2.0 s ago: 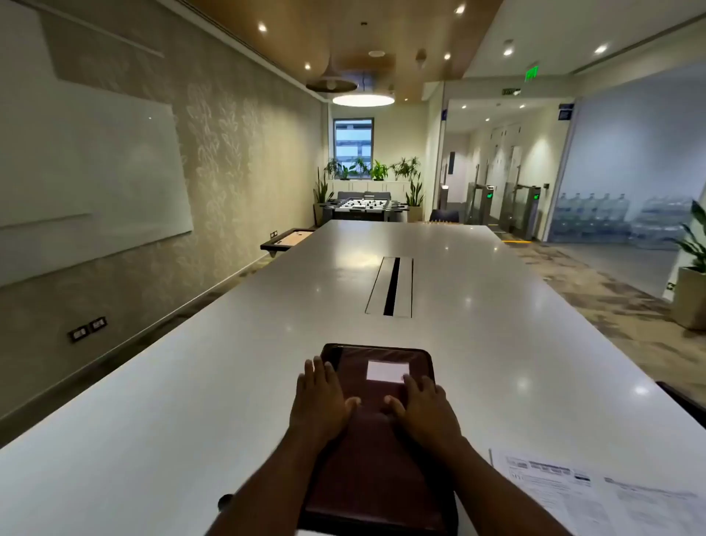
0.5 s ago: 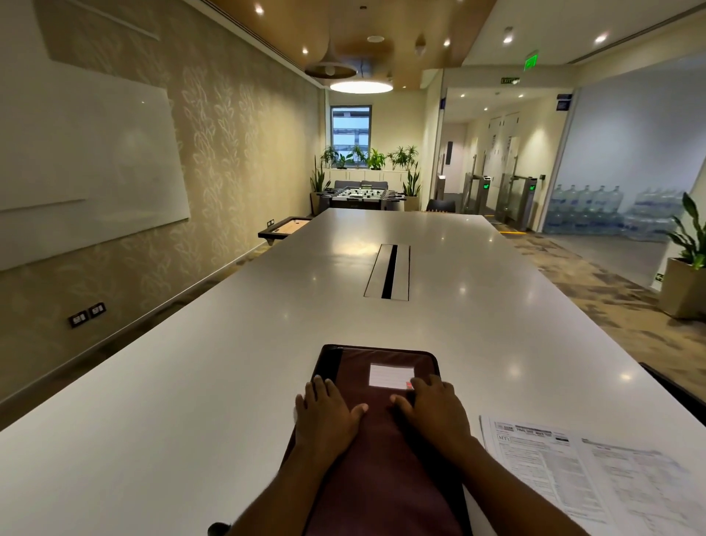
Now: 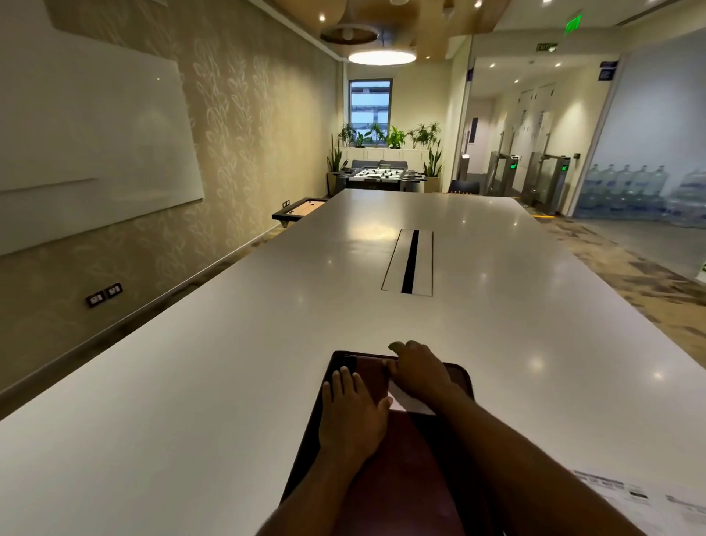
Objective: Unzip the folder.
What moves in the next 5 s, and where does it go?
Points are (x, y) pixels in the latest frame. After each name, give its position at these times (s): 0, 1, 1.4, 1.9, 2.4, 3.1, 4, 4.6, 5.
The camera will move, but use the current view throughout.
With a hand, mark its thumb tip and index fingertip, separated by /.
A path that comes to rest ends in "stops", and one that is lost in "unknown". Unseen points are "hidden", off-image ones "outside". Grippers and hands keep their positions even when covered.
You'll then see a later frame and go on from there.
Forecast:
maroon zippered folder: (395, 448) (382, 434) (385, 438) (390, 432) (394, 443) (395, 462) (405, 511) (411, 535) outside
left hand: (387, 393)/(351, 366) (385, 394)/(352, 366) (385, 394)/(352, 366) (384, 393)/(350, 366) (384, 393)/(349, 367) (494, 476)/(432, 409) outside/(441, 457) (507, 532)/(464, 466) outside/(479, 497)
right hand: (386, 360)/(392, 348) (353, 344)/(362, 350) (377, 347)/(364, 355) (371, 346)/(375, 348) (455, 360)/(445, 364) (480, 381)/(469, 384) (498, 437)/(487, 445) (512, 531)/(501, 535) outside

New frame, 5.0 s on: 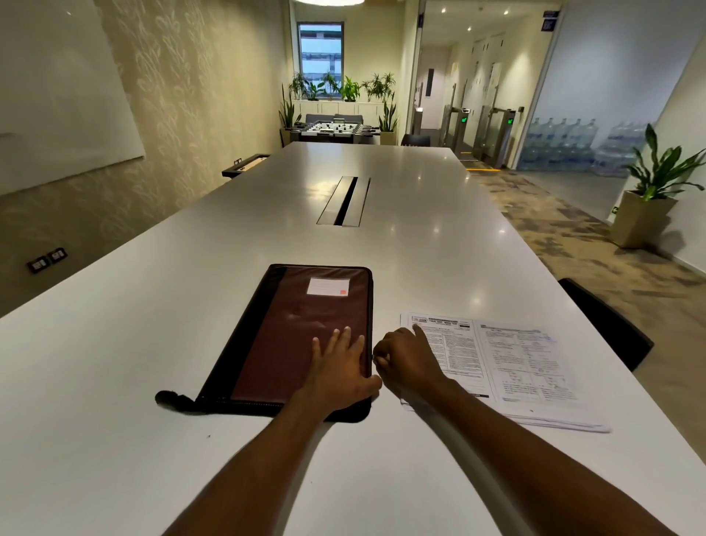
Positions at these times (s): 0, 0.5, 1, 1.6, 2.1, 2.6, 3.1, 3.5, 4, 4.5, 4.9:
left hand: (377, 373)/(360, 332) (361, 363)/(359, 335) (374, 412)/(346, 431) (373, 420)/(360, 450) (343, 439)/(345, 450) (330, 430)/(326, 426) (319, 433)/(322, 424) (313, 432)/(317, 431) (269, 432)/(265, 441) (190, 424)/(196, 438) (178, 419)/(172, 414)
right hand: (380, 356)/(377, 363) (380, 403)/(380, 418) (391, 385)/(394, 396) (355, 379)/(379, 386) (356, 381)/(378, 384) (313, 398)/(298, 372) (337, 415)/(315, 388) (342, 406)/(323, 395) stops

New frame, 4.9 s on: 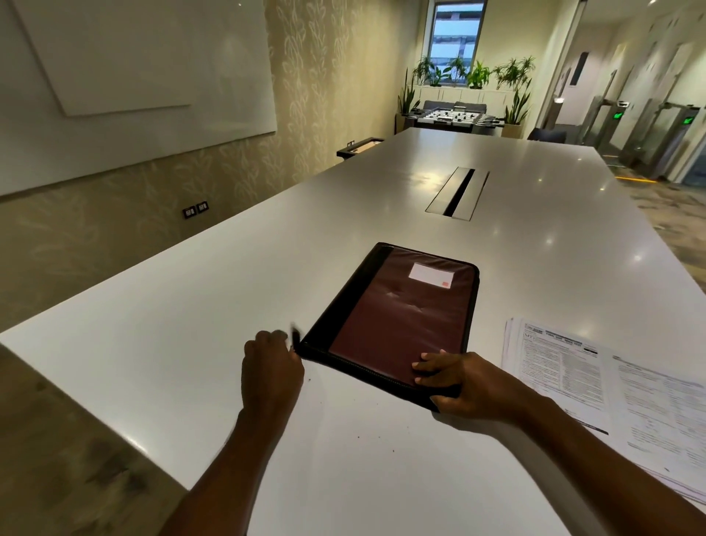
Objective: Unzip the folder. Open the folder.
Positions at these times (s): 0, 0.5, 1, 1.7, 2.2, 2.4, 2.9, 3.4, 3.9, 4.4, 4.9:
maroon zippered folder: (397, 320) (404, 318) (411, 319) (406, 299) (404, 297) (403, 291) (400, 289) (407, 299) (408, 276) (423, 263) (422, 266)
left hand: (287, 358)/(284, 352) (346, 356)/(342, 324) (363, 357)/(345, 310) (374, 310)/(330, 289) (369, 304)/(333, 293) (355, 293)/(325, 286) (345, 287)/(322, 286) (348, 287)/(332, 271) (326, 257)/(328, 273) (346, 285)/(337, 276) (360, 290)/(338, 274)
right hand: (433, 395)/(414, 379) (442, 348)/(462, 350) (442, 369)/(444, 374) (451, 319)/(456, 325) (477, 298)/(504, 297) (467, 309)/(494, 303) (452, 323)/(483, 302) (458, 372)/(492, 319) (501, 223)/(515, 245) (519, 190)/(521, 199) (503, 254)/(504, 260)

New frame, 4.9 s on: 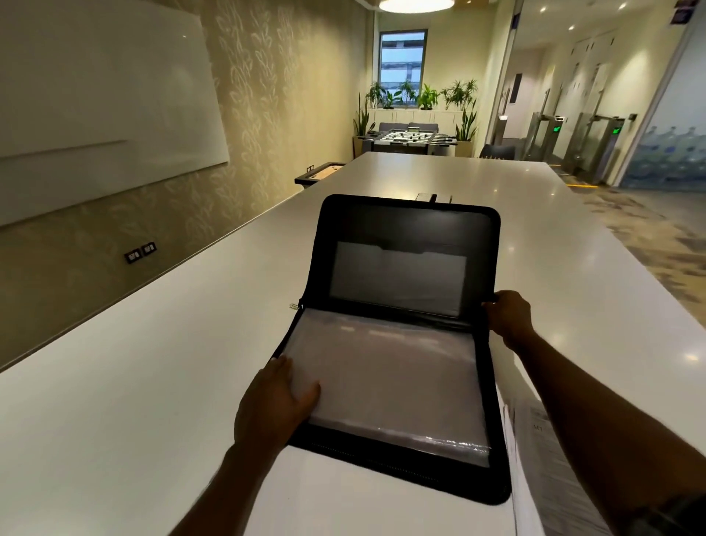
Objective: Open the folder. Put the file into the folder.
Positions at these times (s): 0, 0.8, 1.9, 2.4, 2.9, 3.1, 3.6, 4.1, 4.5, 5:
maroon zippered folder: (392, 334) (400, 351) (398, 360) (395, 364) (396, 365) (399, 365) (396, 366) (390, 365) stops
stack of printed papers: (557, 475) (557, 475) (557, 475) (557, 475) (557, 475) (557, 475) (557, 475) (557, 475) outside outside
left hand: (315, 381)/(287, 357) (340, 411)/(294, 358) (415, 435)/(378, 367) (469, 440)/(463, 404) (471, 411)/(474, 390) (477, 416)/(476, 397) (480, 434)/(474, 404) (615, 440)/(604, 390) (657, 466)/(626, 432) (634, 409)/(620, 414)
right hand: (486, 307)/(487, 313) (435, 460)/(438, 383) (458, 262)/(466, 274) (483, 309)/(486, 328) (513, 348)/(486, 395) (519, 319)/(484, 359) (500, 382)/(478, 420) outside outside outside

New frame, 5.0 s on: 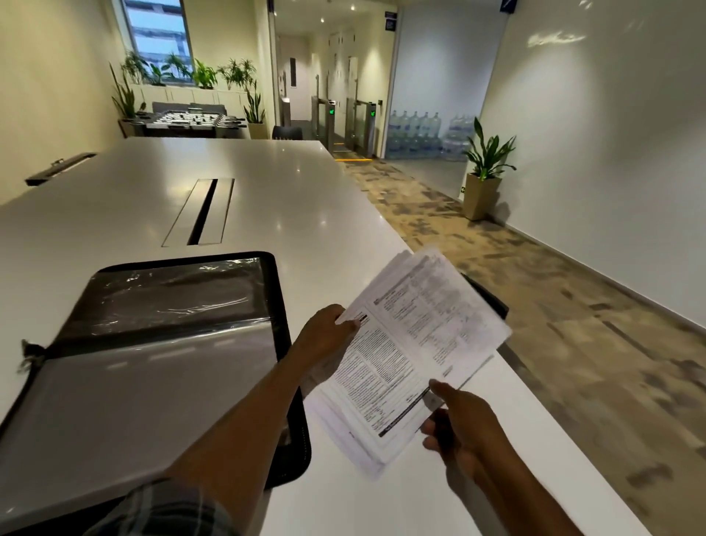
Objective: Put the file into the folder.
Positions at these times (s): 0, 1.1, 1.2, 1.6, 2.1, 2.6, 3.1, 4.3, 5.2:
stack of printed papers: (406, 354) (399, 288) (404, 293) (413, 317) (386, 339) (355, 331) (345, 328) (340, 320) (316, 350)
left hand: (357, 319)/(351, 326) (344, 317)/(340, 307) (343, 326)/(339, 321) (325, 320)/(314, 301) (260, 373)/(262, 378) (254, 346)/(257, 371) (260, 356)/(259, 364) (276, 391)/(281, 389) (261, 406)/(260, 352)
right hand: (426, 386)/(423, 396) (419, 332)/(418, 329) (416, 342)/(417, 336) (432, 333)/(430, 337) (400, 358)/(404, 347) (362, 350)/(367, 341) (346, 351)/(351, 346) (330, 352)/(340, 338) (285, 381)/(299, 358)

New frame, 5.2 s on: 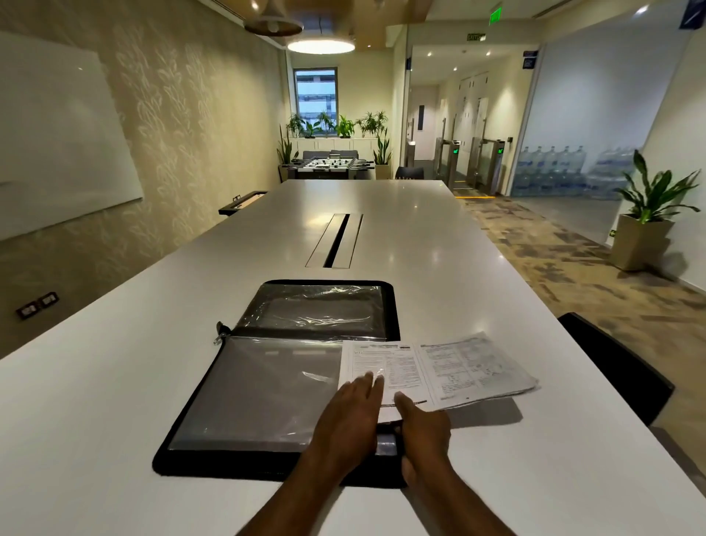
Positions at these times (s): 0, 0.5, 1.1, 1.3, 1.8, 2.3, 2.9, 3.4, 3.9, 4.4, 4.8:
maroon zippered folder: (307, 362) (305, 360) (308, 361) (307, 362) (306, 362) (303, 360) (303, 363) (307, 364) (318, 358) (325, 363) (306, 364)
stack of printed papers: (428, 376) (429, 375) (374, 383) (374, 381) (316, 384) (299, 381) (301, 386) (318, 381) (340, 375) (362, 368) (365, 354)
left hand: (374, 414)/(379, 366) (365, 424)/(376, 388) (370, 442)/(382, 402) (377, 434)/(386, 398) (379, 434)/(391, 398) (392, 406)/(401, 386) (241, 380)/(224, 387) (231, 401)/(235, 403) (254, 403)/(253, 402) (303, 399)/(299, 392) (338, 398)/(333, 400)
right hand: (397, 397)/(411, 380) (510, 366)/(493, 378) (444, 391)/(436, 391) (450, 389)/(445, 391) (398, 379)/(395, 385) (389, 382)/(382, 389) (359, 419)/(381, 420) (376, 385)/(414, 380) (381, 404)/(430, 380) (391, 408)/(421, 394) (404, 384)/(435, 378)

